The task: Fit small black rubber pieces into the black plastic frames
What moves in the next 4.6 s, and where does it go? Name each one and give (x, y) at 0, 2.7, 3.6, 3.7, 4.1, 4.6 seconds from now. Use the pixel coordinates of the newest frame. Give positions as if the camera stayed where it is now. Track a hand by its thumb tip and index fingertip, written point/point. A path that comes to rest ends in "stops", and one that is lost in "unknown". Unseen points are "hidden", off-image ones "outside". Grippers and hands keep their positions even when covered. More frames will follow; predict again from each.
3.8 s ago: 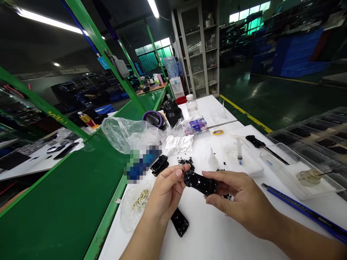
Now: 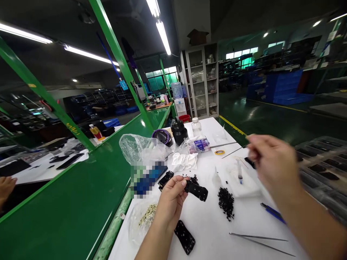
black plastic frame: (195, 190) (191, 194) (203, 196) stops
right hand: (260, 140)/(256, 141) (220, 222)/(218, 216) (208, 208)/(202, 193) (209, 207)/(202, 192) (209, 205)/(202, 191) (209, 205)/(203, 189)

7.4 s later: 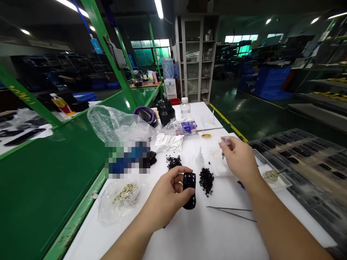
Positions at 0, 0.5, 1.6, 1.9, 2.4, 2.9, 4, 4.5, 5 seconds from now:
black plastic frame: (189, 191) (207, 212) (207, 213) (205, 211) (199, 202) (203, 205) (196, 194) (168, 166) (192, 162)
small syringe with blue tip: (225, 145) (242, 165) (233, 172) (229, 176) (245, 155) hidden (235, 158) (229, 155) (225, 153)
left hand: (195, 188)/(193, 173) (217, 208)/(214, 191) (216, 207)/(213, 196) (214, 205)/(211, 194) (208, 196)/(202, 184) (210, 201)/(208, 188) (200, 188)/(198, 179) (174, 163)/(165, 152) (167, 159)/(162, 152)
right hand: (223, 143)/(222, 139) (248, 150)/(243, 177) (232, 162)/(236, 180) (229, 163)/(228, 182) (242, 137)/(240, 159) (233, 155)/(239, 183) (241, 147)/(225, 159) (223, 153)/(232, 135) (196, 173)/(194, 155)

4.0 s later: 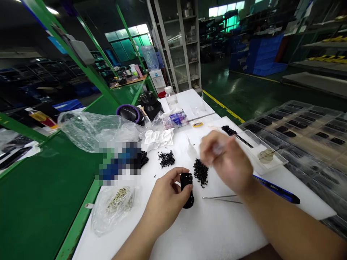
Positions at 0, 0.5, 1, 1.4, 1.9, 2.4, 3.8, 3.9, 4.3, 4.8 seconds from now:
black plastic frame: (187, 190) (151, 168) (173, 161) (171, 173) (167, 183) (169, 178) (171, 170) (171, 172) (172, 171) (173, 170)
small syringe with blue tip: (218, 149) (215, 143) (214, 140) stops
small brass pieces: hidden hidden hidden hidden (114, 198) (106, 188) hidden hidden hidden hidden
left hand: (190, 184)/(188, 174) (155, 164)/(147, 152) (146, 162)/(143, 154) (114, 198)/(121, 199) (116, 192)/(121, 197) (101, 186)/(99, 187) (150, 165)/(158, 171) (153, 164)/(158, 171) (159, 162)/(160, 173) (164, 161)/(163, 171)
right hand: (221, 135)/(206, 151) (206, 145)/(212, 122) (180, 172)/(174, 152) (180, 182)/(171, 163) (178, 190)/(165, 175) (178, 185)/(169, 169) (176, 182)/(172, 164) stops

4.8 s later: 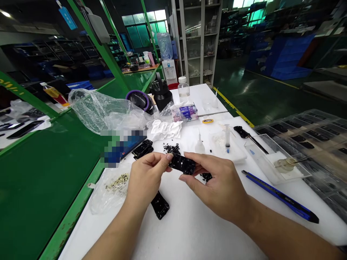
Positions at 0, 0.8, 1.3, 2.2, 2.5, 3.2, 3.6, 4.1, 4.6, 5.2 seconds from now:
small brass pieces: hidden hidden (173, 157) (171, 159) (172, 160) (170, 162) (168, 163) (167, 163) (169, 162) hidden
left hand: (172, 152)/(170, 163) (173, 153)/(172, 160) (172, 156)/(172, 159) (171, 158)/(170, 159) (172, 158)/(171, 161) (173, 160)/(171, 164) (168, 162)/(169, 167) (169, 162)/(169, 169) (169, 160)/(172, 167) (172, 160)/(173, 166)
right hand: (183, 176)/(182, 156) (183, 174)/(183, 155) (184, 174)/(183, 156) (185, 178)/(181, 158) (185, 176)/(181, 158) (185, 181)/(180, 161) (186, 182)/(181, 160) (189, 180)/(182, 158) (192, 175)/(186, 155) (192, 174)/(183, 155)

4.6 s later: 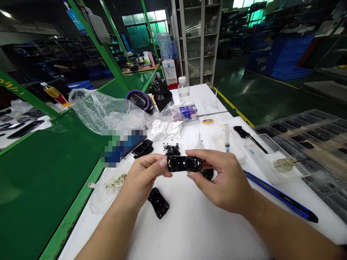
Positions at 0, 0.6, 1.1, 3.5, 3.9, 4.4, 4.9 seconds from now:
black plastic frame: (184, 164) (183, 164) (177, 173) (120, 160) (123, 152) (123, 152) hidden
black plastic frame: (158, 203) (158, 203) (158, 203) (158, 203) (158, 203) (161, 203) (183, 174)
left hand: (169, 160)/(172, 167) (172, 160)/(173, 165) (179, 181)/(180, 163) (136, 162)/(137, 156) (128, 145)/(132, 141) (148, 214)/(159, 203) (181, 180)/(181, 174)
right hand: (192, 174)/(185, 155) (191, 174)/(183, 155) (185, 181)/(176, 161) (174, 203)/(169, 203) (181, 196)/(173, 194) (195, 169)/(188, 167) (200, 150)/(205, 130)

